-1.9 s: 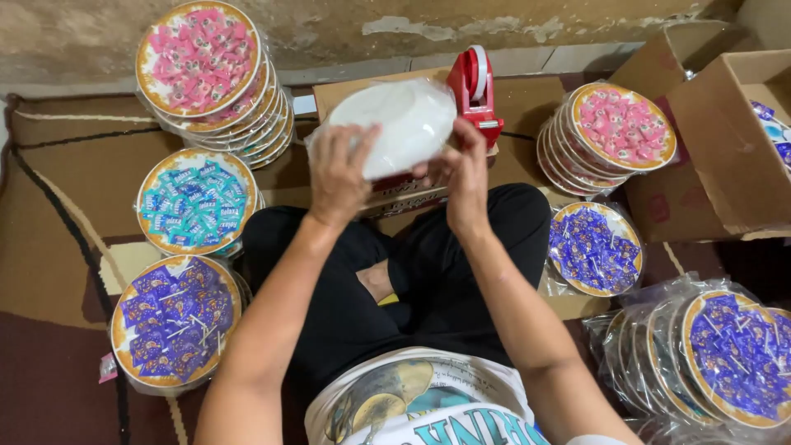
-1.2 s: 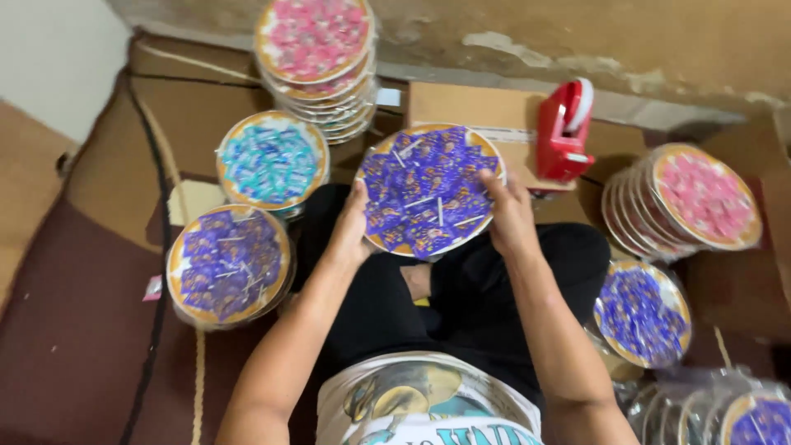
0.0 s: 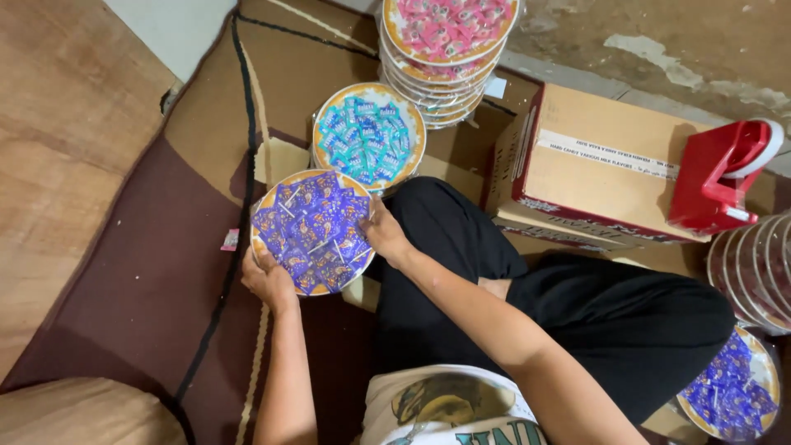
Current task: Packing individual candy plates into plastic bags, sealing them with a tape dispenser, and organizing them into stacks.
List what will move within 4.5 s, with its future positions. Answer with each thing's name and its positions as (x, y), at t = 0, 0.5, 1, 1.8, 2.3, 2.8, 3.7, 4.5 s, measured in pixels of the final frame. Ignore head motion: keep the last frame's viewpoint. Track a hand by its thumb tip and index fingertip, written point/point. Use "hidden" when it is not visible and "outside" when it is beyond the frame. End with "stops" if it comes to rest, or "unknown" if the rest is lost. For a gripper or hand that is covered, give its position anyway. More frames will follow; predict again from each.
bagged plate of purple lollipops: (314, 232) (313, 228) (311, 225) (316, 204) stops
bagged plate of purple lollipops: (727, 387) (727, 387) (727, 387) (727, 387) (697, 361) (738, 375) outside (565, 160)
left hand: (262, 251)/(255, 247) (264, 244)/(273, 237) (265, 240)/(229, 249) (768, 295)/(771, 279) outside outside outside (589, 173)/(586, 150)
right hand: (353, 220)/(368, 196) (346, 222)/(370, 186) (391, 211)/(403, 178) outside (675, 379)/(653, 378) (733, 410)/(733, 413) outside (507, 144)/(524, 120)

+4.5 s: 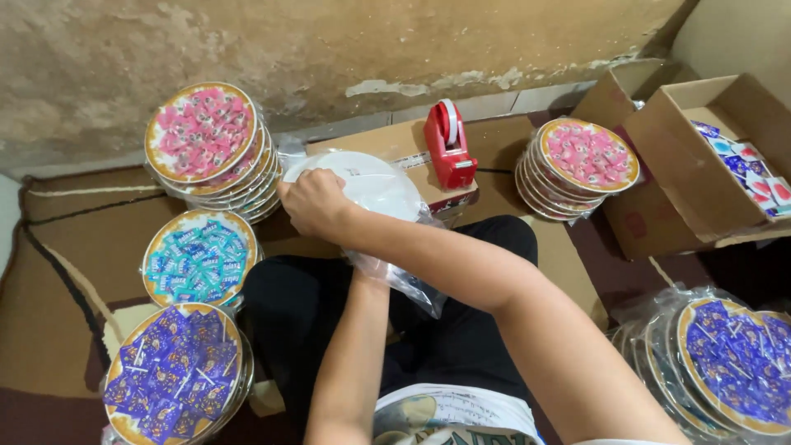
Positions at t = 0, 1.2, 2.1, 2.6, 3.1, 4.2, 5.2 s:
bagged plate of purple lollipops: (352, 198) (362, 166) (363, 163) (362, 160) (363, 163) (371, 165) (373, 163)
left hand: (358, 202)/(350, 186) (339, 211)/(310, 191) (333, 212)/(320, 192) (330, 209)/(322, 192) (331, 213)/(325, 191) (330, 218)/(321, 188) (379, 302)/(326, 254)
right hand: (297, 212)/(298, 189) (423, 194)/(422, 180) (408, 210)/(415, 184) (409, 223)/(414, 186) (402, 224)/(414, 186) (458, 220)/(449, 201) (457, 261)/(475, 221)

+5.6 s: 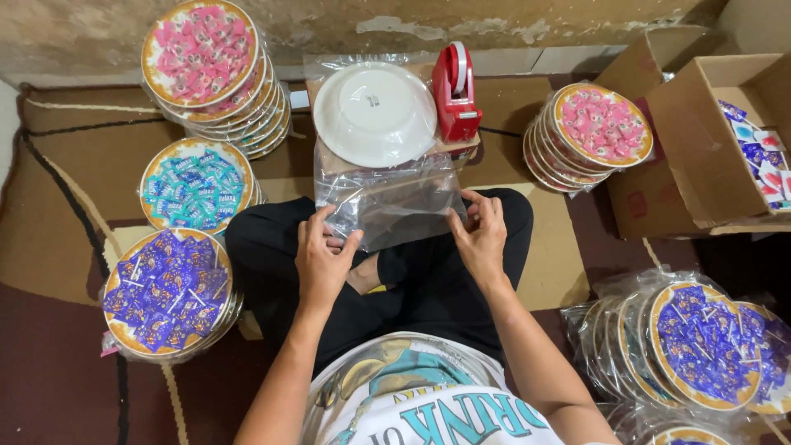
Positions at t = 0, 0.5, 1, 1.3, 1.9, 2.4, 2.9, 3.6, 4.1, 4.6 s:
left hand: (360, 236)/(332, 209) (373, 244)/(340, 214) (374, 250)/(340, 217) (337, 234)/(333, 230) (326, 245)/(325, 240) (397, 162)/(405, 137) (399, 179)/(409, 163) (380, 171)/(386, 155) (357, 182)/(369, 182) (331, 187)/(319, 176)
right hand: (452, 210)/(464, 193) (470, 201)/(472, 201) (476, 196)/(478, 201) (471, 204)/(477, 208) (461, 228)/(472, 208) (454, 182)/(460, 146) (432, 171)/(421, 168) (413, 160)/(405, 158) (395, 148)/(394, 146) (382, 136)/(392, 128)

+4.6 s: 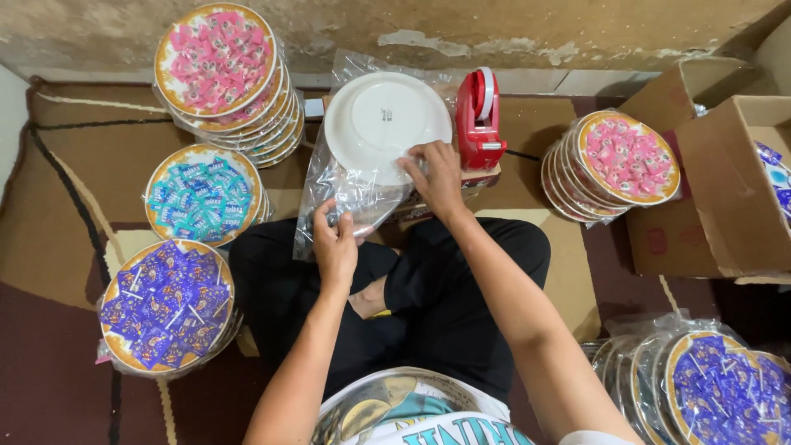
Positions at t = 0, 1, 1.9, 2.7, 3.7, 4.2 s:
bagged plate of purple lollipops: (388, 127) (382, 133) (378, 131) (378, 135) (371, 124) (374, 123)
left hand: (344, 215)/(332, 200) (346, 228)/(318, 196) (351, 202)/(351, 201) (299, 182)/(309, 156) (365, 185)/(377, 151) (372, 155)/(381, 172)
right hand: (401, 162)/(412, 155) (388, 196)/(378, 190) (399, 182)/(391, 166) (404, 197)/(387, 193) (402, 187)/(397, 177) (411, 187)/(404, 183)

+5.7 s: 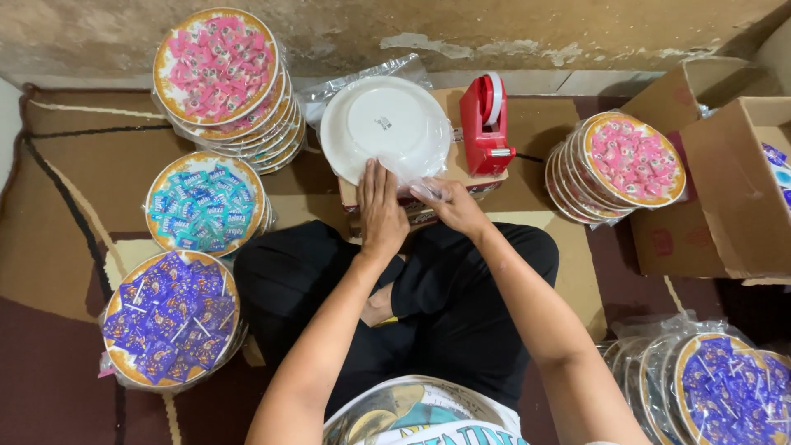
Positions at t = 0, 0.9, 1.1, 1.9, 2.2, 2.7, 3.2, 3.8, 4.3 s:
left hand: (394, 206)/(392, 167) (404, 153)/(406, 167) (413, 158)/(413, 168) (384, 192)/(398, 161) (398, 172)/(414, 160) (404, 208)/(409, 159) (410, 176)/(406, 175) (407, 175)/(408, 170) (408, 173)/(409, 163)
right hand: (402, 192)/(403, 193) (422, 192)/(418, 198) (426, 196)/(426, 205) (412, 190)/(407, 197) (407, 197)/(399, 177) (417, 188)/(402, 170) (390, 179)/(402, 158) (420, 190)/(429, 165) (411, 175)/(407, 178)

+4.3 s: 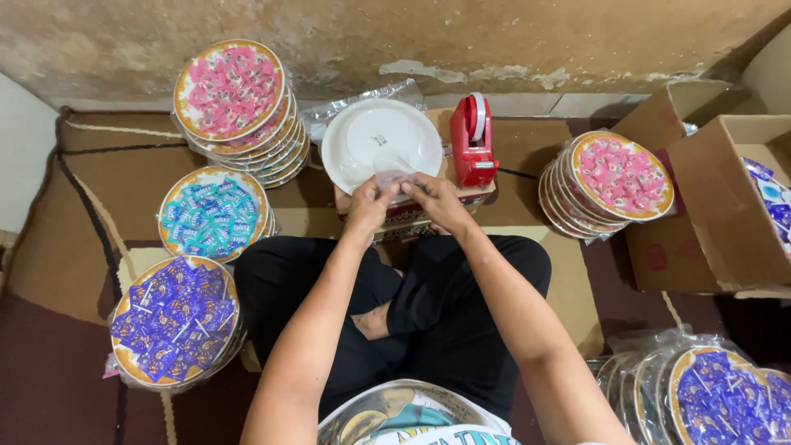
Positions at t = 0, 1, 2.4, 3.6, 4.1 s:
left hand: (397, 183)/(399, 174) (388, 168)/(385, 156) (393, 191)/(394, 185) (390, 191)/(392, 192) (390, 180)/(384, 187)
right hand: (399, 184)/(396, 187) (415, 168)/(418, 162) (405, 178)/(403, 174) (412, 198)/(409, 186) (407, 187)/(407, 182)

